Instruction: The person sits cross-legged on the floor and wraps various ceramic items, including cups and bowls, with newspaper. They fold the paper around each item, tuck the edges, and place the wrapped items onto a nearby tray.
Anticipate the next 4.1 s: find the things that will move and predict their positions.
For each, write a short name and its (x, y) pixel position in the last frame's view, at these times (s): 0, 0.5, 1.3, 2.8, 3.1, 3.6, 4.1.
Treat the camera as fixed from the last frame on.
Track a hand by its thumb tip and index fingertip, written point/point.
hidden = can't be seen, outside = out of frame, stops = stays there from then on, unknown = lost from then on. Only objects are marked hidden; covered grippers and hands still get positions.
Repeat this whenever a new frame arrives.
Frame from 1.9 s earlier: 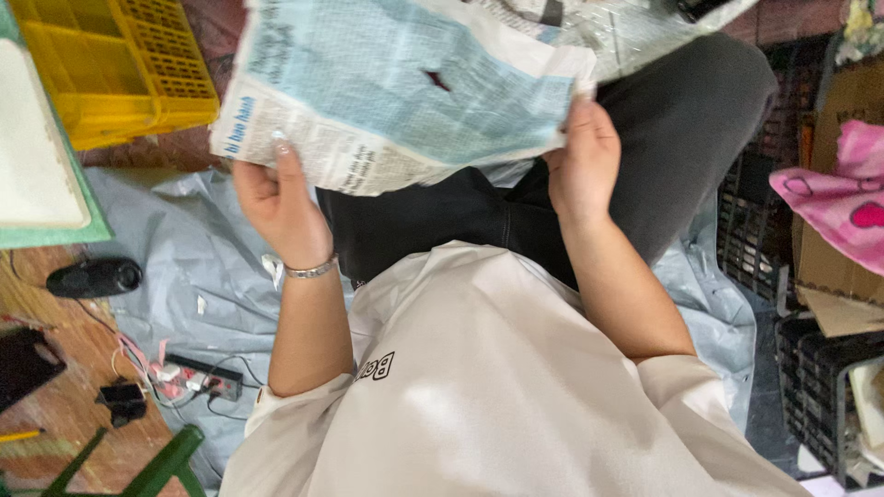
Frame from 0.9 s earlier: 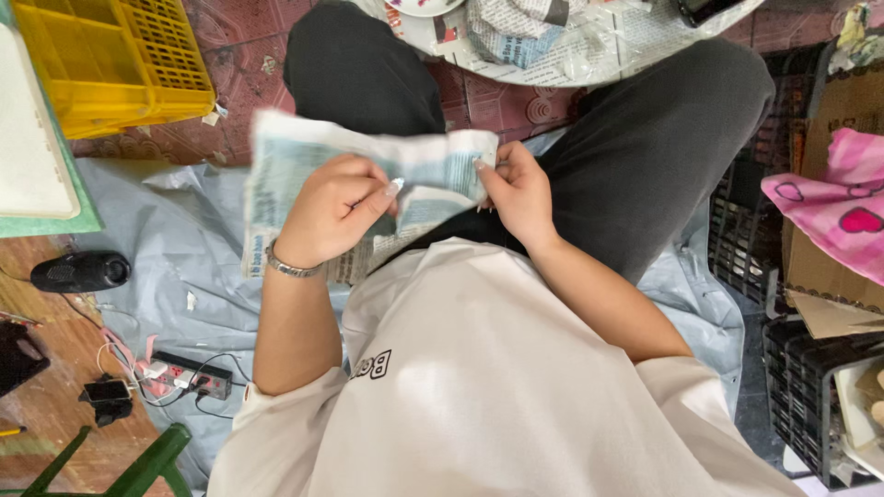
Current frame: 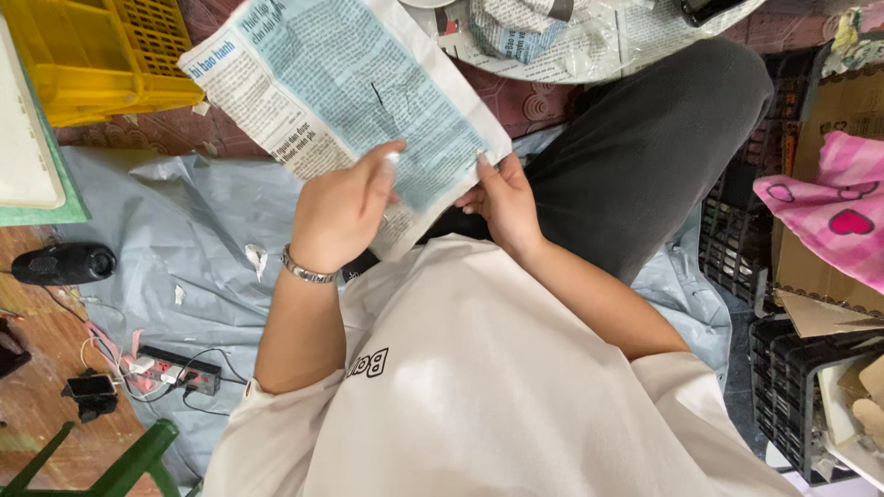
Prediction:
newspaper sheet with blue panel: (352, 104) (328, 95) (331, 82) (336, 117) (333, 164) (363, 166) (352, 138)
cream ceramic cup: hidden outside outside (389, 172) (388, 210) (388, 220) (366, 175)
left hand: (392, 177)/(401, 152) (435, 190)/(406, 128) (433, 186)/(408, 128) (400, 246)/(369, 235) (405, 255)/(373, 216) (402, 231)/(351, 171) (376, 199)/(321, 127)
right hand: (482, 159)/(475, 150) (623, 68)/(645, 29) (647, 38)/(666, 31) (420, 198)/(408, 195) (407, 229)/(399, 218) (421, 222)/(410, 190) (407, 194)/(399, 174)

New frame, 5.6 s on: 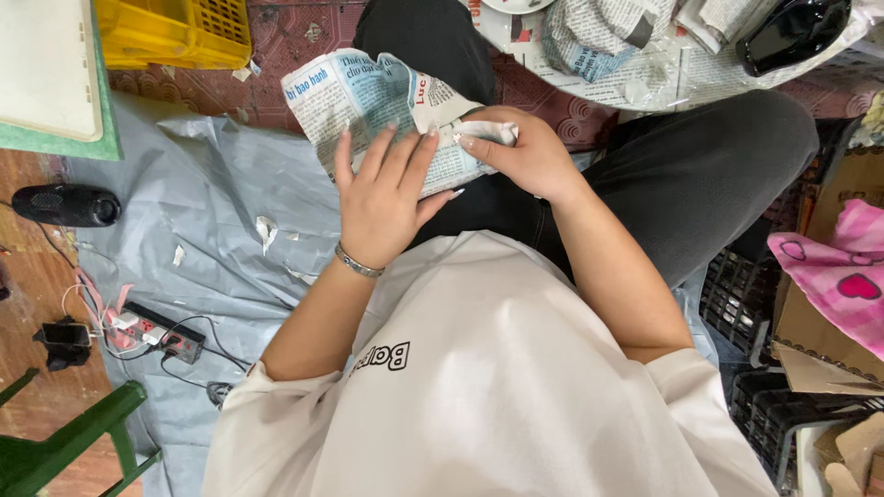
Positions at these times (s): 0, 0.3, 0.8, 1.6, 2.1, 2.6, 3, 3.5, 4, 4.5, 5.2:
newspaper sheet with blue panel: (394, 113) (403, 96) (399, 88) (424, 139) (413, 139) (391, 98) (437, 119) (527, 205) (535, 200) (539, 209) (549, 150)
left hand: (450, 193)/(432, 134) (444, 186)/(423, 122) (429, 158)/(411, 104) (440, 191)/(419, 149) (401, 109)/(389, 98) (411, 169)/(423, 127) (443, 138)/(462, 108) (527, 202)/(508, 131) (535, 264)/(552, 165) (534, 271)/(547, 170) (551, 186)/(521, 113)
right hand: (468, 148)/(464, 133) (475, 126)/(487, 62) (451, 180)/(422, 118) (459, 195)/(439, 126) (445, 175)/(426, 95) (434, 153)/(446, 82) (465, 150)/(490, 139) (586, 159)/(537, 137) (572, 260)/(582, 222) (546, 292)/(564, 246) (554, 185)/(590, 157)

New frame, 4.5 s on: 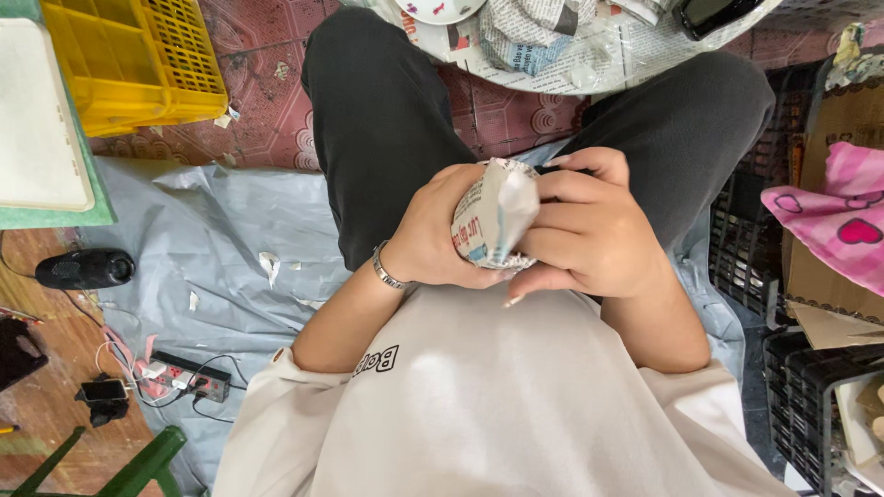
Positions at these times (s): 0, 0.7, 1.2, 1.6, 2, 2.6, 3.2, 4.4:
newspaper sheet with blue panel: (493, 214) (491, 155) (500, 180) (499, 187) (499, 223) (493, 261) (481, 181) (498, 192)
left hand: (504, 273)/(497, 173) (506, 187)/(457, 124) (510, 212)/(485, 144) (511, 223)/(495, 157) (487, 257)/(491, 182) (478, 282)/(491, 218) (501, 225)/(466, 151) (505, 234)/(488, 152)
right hand: (507, 296)/(519, 248) (500, 189)/(525, 158) (492, 229)/(532, 211) (487, 222)/(515, 208) (540, 179)/(528, 141) (506, 237)/(500, 217) (477, 226)/(502, 182) (495, 252)/(514, 210)

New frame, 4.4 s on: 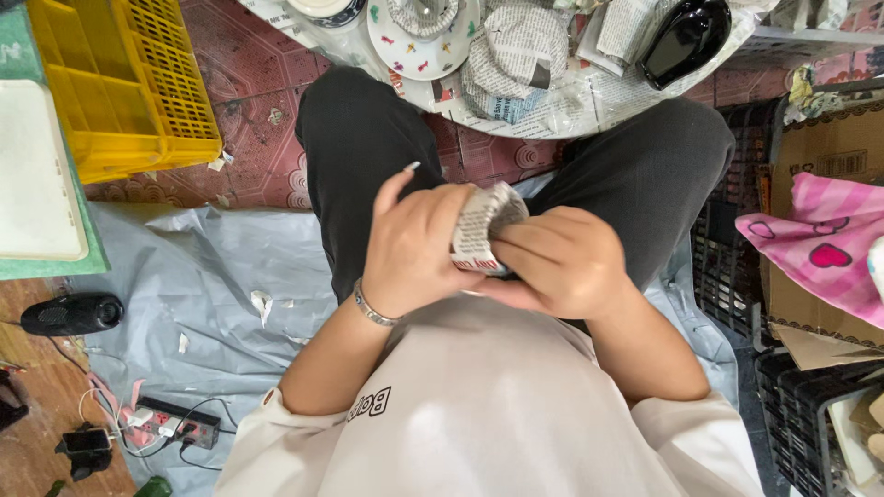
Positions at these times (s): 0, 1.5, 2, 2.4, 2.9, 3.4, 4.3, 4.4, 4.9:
newspaper sheet with blue panel: (483, 228) (454, 187) (393, 241) (391, 232) (383, 231) (384, 219) (392, 177) (392, 161) (378, 218)
left hand: (492, 266)/(472, 191) (398, 209)/(345, 198) (406, 235)/(380, 187) (410, 227)/(381, 183) (419, 246)/(376, 183) (381, 266)/(377, 180) (404, 200)/(379, 176) (399, 201)/(383, 176) (307, 219)/(315, 156)
right hand: (482, 284)/(498, 244) (446, 268)/(437, 195) (399, 241)/(388, 181) (409, 216)/(390, 176) (412, 246)/(389, 210) (398, 226)/(396, 208) (366, 278)/(333, 240) (367, 280)/(338, 203) (383, 249)/(359, 199)

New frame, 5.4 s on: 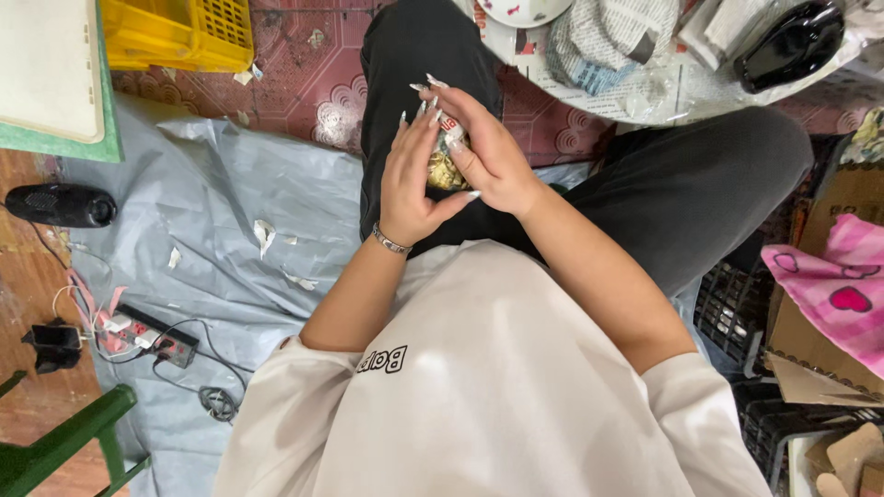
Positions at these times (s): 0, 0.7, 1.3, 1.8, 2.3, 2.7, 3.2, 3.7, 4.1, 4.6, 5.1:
newspaper sheet with blue panel: (445, 159) (468, 171) (443, 174) (426, 175) (418, 151) (424, 174) (425, 174) (419, 170) (421, 175) stops
left hand: (473, 192)/(435, 123) (490, 202)/(476, 124) (459, 195)/(442, 140) (456, 192)/(402, 114) (446, 189)/(386, 104) (454, 189)/(379, 103) (451, 184)/(384, 104) (450, 181)/(420, 112) (444, 170)/(422, 109) (441, 167)/(432, 123) (436, 173)/(418, 119)
right hand: (451, 148)/(446, 88) (473, 127)/(491, 59) (434, 209)/(419, 134) (414, 211)/(391, 149) (413, 203)/(387, 186) (411, 185)/(397, 167) (413, 197)/(400, 170) (411, 200)/(397, 177) (410, 198)/(402, 180) (410, 208)/(398, 179) (402, 198)/(394, 173)

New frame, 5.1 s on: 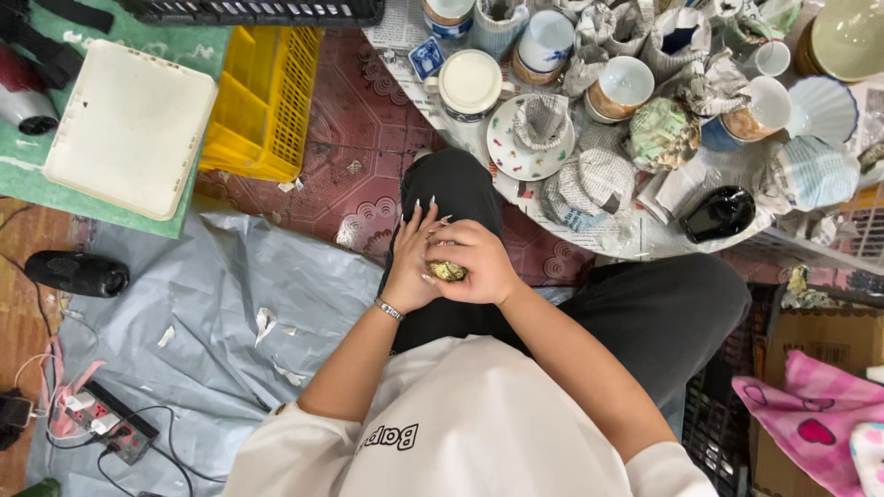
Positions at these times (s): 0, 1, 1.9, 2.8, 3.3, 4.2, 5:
newspaper sheet with blue panel: (446, 268) (447, 267) (449, 268) (554, 281) (529, 254) (389, 23) (401, 39)
left hand: (453, 265)/(445, 222) (453, 268)/(438, 217) (455, 268)/(442, 219) (544, 325)/(523, 219) (532, 277)/(516, 228) (417, 13)/(379, 16) (379, 26)/(373, 39)
right hand: (431, 278)/(430, 257) (437, 279)/(433, 255) (440, 280)/(436, 257) (593, 277)/(572, 255) (564, 255)/(566, 221) (669, 283)/(677, 270) (662, 275)/(665, 262)

